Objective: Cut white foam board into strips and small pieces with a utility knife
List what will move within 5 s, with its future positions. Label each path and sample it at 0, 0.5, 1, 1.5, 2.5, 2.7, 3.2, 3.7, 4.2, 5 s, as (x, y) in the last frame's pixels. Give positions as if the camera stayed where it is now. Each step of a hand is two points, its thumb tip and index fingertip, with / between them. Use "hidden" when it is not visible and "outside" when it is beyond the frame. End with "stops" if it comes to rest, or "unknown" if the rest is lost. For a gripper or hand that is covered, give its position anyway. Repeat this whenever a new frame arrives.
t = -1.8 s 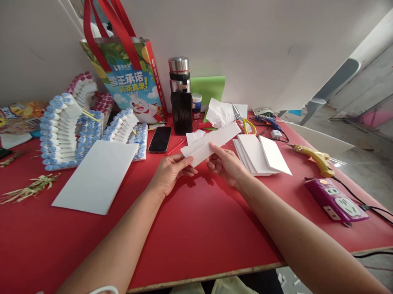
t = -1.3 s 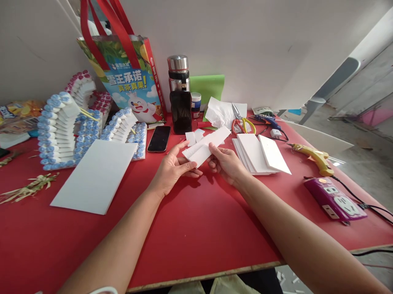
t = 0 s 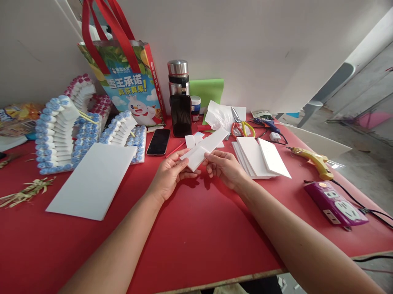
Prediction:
left hand: (192, 159)/(190, 149) (193, 160)/(191, 149) (193, 160)/(192, 150) (194, 161)/(193, 149) (195, 164)/(194, 149) (190, 159)/(194, 148) (193, 161)/(193, 147) (193, 163)/(192, 147) (194, 162)/(191, 147) (185, 154)/(193, 148)

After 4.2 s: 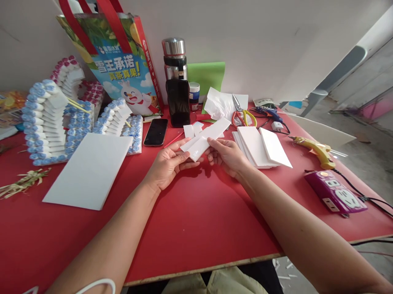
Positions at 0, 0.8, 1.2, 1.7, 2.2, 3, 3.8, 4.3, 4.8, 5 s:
long white foam board strip: (206, 136) (206, 136) (206, 136) (205, 139) (206, 141) (205, 145) (199, 154) (202, 159) (196, 163) (196, 163)
small white foam board piece: (198, 149) (197, 149) (198, 149) (196, 151) (193, 153) (188, 159) (186, 161) (186, 165) stops
green utility knife: hidden hidden hidden hidden hidden (235, 161) (214, 141) (230, 148) (236, 157) (236, 157)
left hand: (192, 152)/(189, 136) (182, 143)/(191, 137) (192, 151)/(191, 138) (191, 153)/(189, 140) (189, 155)/(185, 142) (193, 163)/(191, 159) (182, 166)/(185, 165) (185, 168)/(187, 168) (196, 169)/(195, 169) (189, 173)/(193, 169)
right hand: (208, 138)/(210, 150) (209, 138)/(210, 150) (208, 138)/(209, 151) (208, 137)/(206, 149) (200, 148)/(207, 157) (196, 155)/(201, 161) (215, 156)/(210, 153) (231, 153)/(232, 148) (203, 168)/(194, 163) (203, 169)/(193, 167)

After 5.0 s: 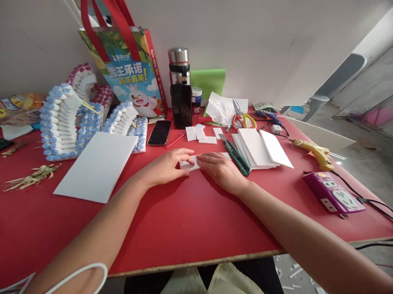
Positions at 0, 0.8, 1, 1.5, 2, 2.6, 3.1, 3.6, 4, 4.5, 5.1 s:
left hand: (190, 171)/(194, 167) (183, 173)/(186, 171) (183, 172)/(185, 171) (179, 165)/(183, 161) (182, 166)/(185, 162) (181, 165)/(186, 163) (187, 168)/(194, 163) (188, 170)/(192, 169) (180, 172)/(193, 169) (174, 167)/(191, 162) (193, 171)/(198, 169)

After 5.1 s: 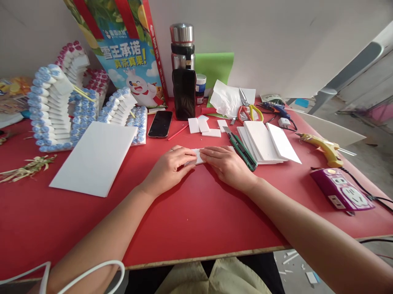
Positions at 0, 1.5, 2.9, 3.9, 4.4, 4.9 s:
green utility knife: (242, 151) (236, 142) (213, 158) (213, 160) (223, 173) (251, 150)
right hand: (211, 161)/(198, 158) (240, 152)/(245, 148) (220, 161)/(211, 153) (224, 167)/(218, 162) (232, 182)/(226, 171) (252, 163)/(250, 141)

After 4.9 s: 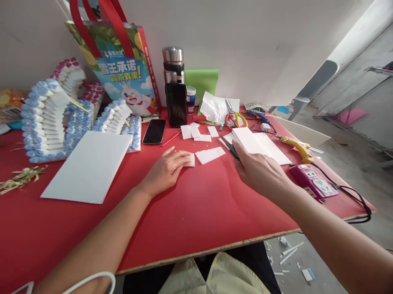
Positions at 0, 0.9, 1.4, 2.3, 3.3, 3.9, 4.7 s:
small white foam board piece: (189, 160) (160, 140) (159, 140) (181, 145) (187, 146) (185, 146) (184, 144)
small white foam board square: hidden (178, 156) (193, 135) (189, 145) stops
left hand: (183, 164)/(193, 164) (163, 146)/(159, 133) (164, 140)/(154, 129) (185, 144)/(185, 140) (182, 137)/(188, 132) (183, 140)/(185, 134) (184, 142)/(184, 129)
right hand: (238, 163)/(235, 145) (186, 162)/(184, 157) (193, 143)/(191, 141) (187, 151)/(183, 153) (192, 151)/(188, 155) (190, 148)/(189, 133) (188, 151)/(187, 137)

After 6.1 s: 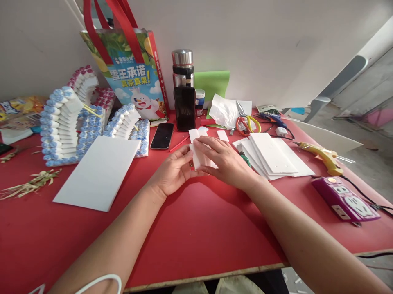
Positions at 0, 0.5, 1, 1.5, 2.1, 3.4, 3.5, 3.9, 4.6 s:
left hand: (196, 150)/(201, 143) (197, 154)/(203, 142) (198, 155)/(204, 143) (197, 154)/(202, 145) (199, 155)/(204, 145) (206, 157)/(207, 149) (205, 157)/(206, 150) (203, 156)/(205, 152) (195, 153)/(196, 152)
right hand: (200, 167)/(192, 142) (202, 171)/(197, 143) (202, 170)/(199, 141) (202, 172)/(197, 143) (201, 173)/(197, 145) (203, 171)/(195, 146) (203, 171)/(194, 148) (200, 177)/(197, 141) (221, 161)/(217, 162)

